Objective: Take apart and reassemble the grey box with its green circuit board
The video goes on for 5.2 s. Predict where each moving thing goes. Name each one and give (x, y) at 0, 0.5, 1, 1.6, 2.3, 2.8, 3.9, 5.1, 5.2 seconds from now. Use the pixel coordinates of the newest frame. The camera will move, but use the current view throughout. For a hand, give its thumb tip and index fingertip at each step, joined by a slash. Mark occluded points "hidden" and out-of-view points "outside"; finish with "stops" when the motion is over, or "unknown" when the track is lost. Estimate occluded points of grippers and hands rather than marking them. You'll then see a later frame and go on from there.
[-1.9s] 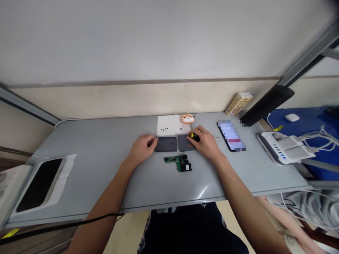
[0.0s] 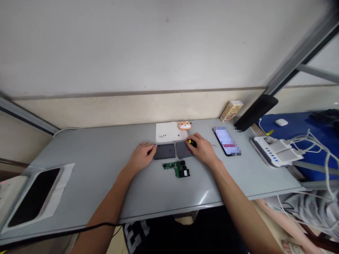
black and yellow screwdriver: (193, 143) (194, 143) (193, 143) (195, 142) (191, 169) (193, 165) (177, 153) (190, 132) (190, 133)
green circuit board: (178, 169) (178, 169) (178, 169) (178, 169) (177, 169) (177, 160) (166, 150) (169, 152) (170, 152)
left hand: (157, 146)/(151, 156) (156, 146)/(155, 149) (155, 147)/(154, 149) (152, 147)/(156, 142) (149, 146)/(155, 144) (150, 147)/(154, 147) (154, 151)/(156, 149) (170, 159)/(171, 142) (170, 158)/(171, 143)
right hand: (189, 143)/(186, 142) (189, 142)/(187, 142) (189, 143)/(187, 140) (189, 142)/(188, 141) (184, 171)/(180, 165) (183, 171)/(180, 163) (172, 158)/(170, 152) (193, 125)/(190, 132) (194, 125)/(190, 132)

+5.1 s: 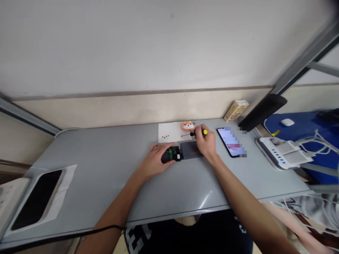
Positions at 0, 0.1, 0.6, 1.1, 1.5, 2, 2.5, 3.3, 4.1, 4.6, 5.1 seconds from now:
black and yellow screwdriver: (194, 133) (194, 134) (194, 134) (194, 136) (196, 136) (193, 138) (192, 140) (192, 141) (190, 139) (184, 139) (185, 135)
left hand: (174, 160)/(174, 144) (174, 160)/(175, 144) (174, 160)/(174, 143) (173, 160)/(173, 148) (174, 160)/(173, 148) (170, 149)/(171, 150) (171, 151)/(171, 152) (171, 152)/(172, 153) (176, 160)/(176, 146) (176, 160)/(175, 155) (176, 160)/(176, 154)
right hand: (198, 126)/(194, 133) (198, 126)/(195, 133) (200, 126)/(195, 133) (201, 128)/(194, 134) (203, 127)/(196, 134) (198, 129)/(192, 137) (198, 129)/(192, 138) (197, 129)/(193, 138) (185, 136)/(188, 138) (175, 139)/(180, 140) (180, 132)/(180, 135)

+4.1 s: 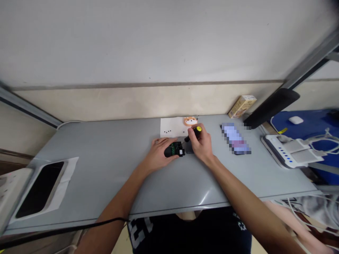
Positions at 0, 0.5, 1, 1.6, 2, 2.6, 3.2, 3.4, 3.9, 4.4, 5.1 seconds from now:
black and yellow screwdriver: (193, 135) (187, 134) (188, 130) (186, 132) (186, 134) (184, 132) (186, 134) (189, 130) stops
left hand: (178, 156)/(178, 142) (178, 156)/(177, 151) stops
right hand: (188, 131)/(190, 133) (178, 134)/(182, 135) (183, 127)/(183, 130) (191, 123)/(185, 129) (191, 123)/(187, 128) (190, 122)/(184, 124) (190, 123)/(185, 128) (194, 122)/(186, 127) (191, 124)/(189, 130) (190, 125)/(185, 130) (195, 120)/(186, 123)

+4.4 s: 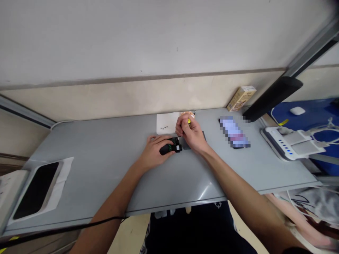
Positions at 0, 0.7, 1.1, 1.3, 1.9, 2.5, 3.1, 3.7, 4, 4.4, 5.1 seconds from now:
black and yellow screwdriver: (186, 125) (185, 127) (191, 127) (183, 126) (182, 125) (186, 125) (195, 119) (185, 125) (184, 125) (179, 128) (175, 130)
left hand: (174, 151)/(174, 146) (174, 151)/(174, 146) (174, 151)/(174, 145) (174, 151)/(175, 145) (173, 151)/(175, 145) (173, 151)/(176, 146) (164, 142)/(167, 141) (164, 141)/(165, 138) (164, 140)/(165, 140) (152, 136)/(158, 135) (157, 141)/(163, 142)
right hand: (184, 119)/(179, 126) (189, 114)/(181, 117) (185, 119)/(185, 126) (190, 113)/(181, 119) (188, 115)/(183, 121) (181, 120)/(182, 123) (200, 110)/(197, 114) (191, 113)/(187, 119) (189, 115)/(186, 119) (183, 120)/(180, 123) (177, 122)/(176, 124)

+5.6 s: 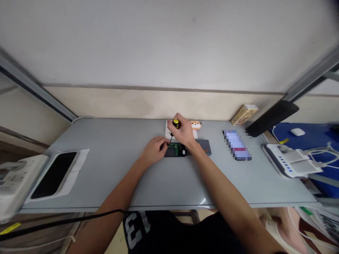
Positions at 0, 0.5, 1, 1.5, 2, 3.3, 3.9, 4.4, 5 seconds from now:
black and yellow screwdriver: (175, 127) (177, 127) (177, 127) (175, 129) (186, 118) (205, 129) (193, 133) (198, 135) (196, 136)
grey box base tray: (175, 151) (174, 151) (174, 151) (173, 151) (174, 150) (183, 157) (181, 148) stops
grey box cover: (201, 147) (201, 147) (201, 147) (201, 147) (201, 147) (185, 149) (184, 140) (183, 137) (182, 136)
left hand: (166, 144)/(170, 144) (166, 143)/(170, 144) (166, 144)/(171, 144) (166, 143)/(170, 144) (168, 145)/(171, 144) (178, 160)/(179, 144) (173, 145)/(175, 146) (171, 145)/(172, 137) (172, 145)/(173, 142)
right hand: (168, 120)/(175, 126) (183, 116)/(173, 121) (183, 116)/(174, 119) (180, 117)/(173, 120) (182, 118)/(178, 112) (219, 118)/(205, 126) (194, 130)/(192, 132) (204, 125)/(200, 134) (201, 128)/(198, 135)

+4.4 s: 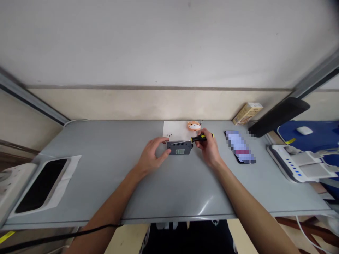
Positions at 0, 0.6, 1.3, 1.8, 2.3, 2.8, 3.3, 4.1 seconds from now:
black and yellow screwdriver: (198, 138) (196, 139) (197, 139) (194, 135) (191, 134) (213, 136) stops
grey box cover: (179, 144) (179, 144) (180, 143) (180, 143) (181, 142) (190, 145) stops
left hand: (169, 149)/(169, 140) (169, 150)/(170, 146) (169, 149)/(169, 149) (169, 144)/(168, 145) (167, 147)/(170, 146) (183, 148)/(187, 148) stops
right hand: (204, 128)/(199, 137) (201, 130)/(197, 138) (201, 130)/(198, 138) (198, 129)/(195, 133) (195, 130)/(192, 133) (218, 127)/(217, 132) (215, 129)/(217, 134) (214, 130)/(216, 134)

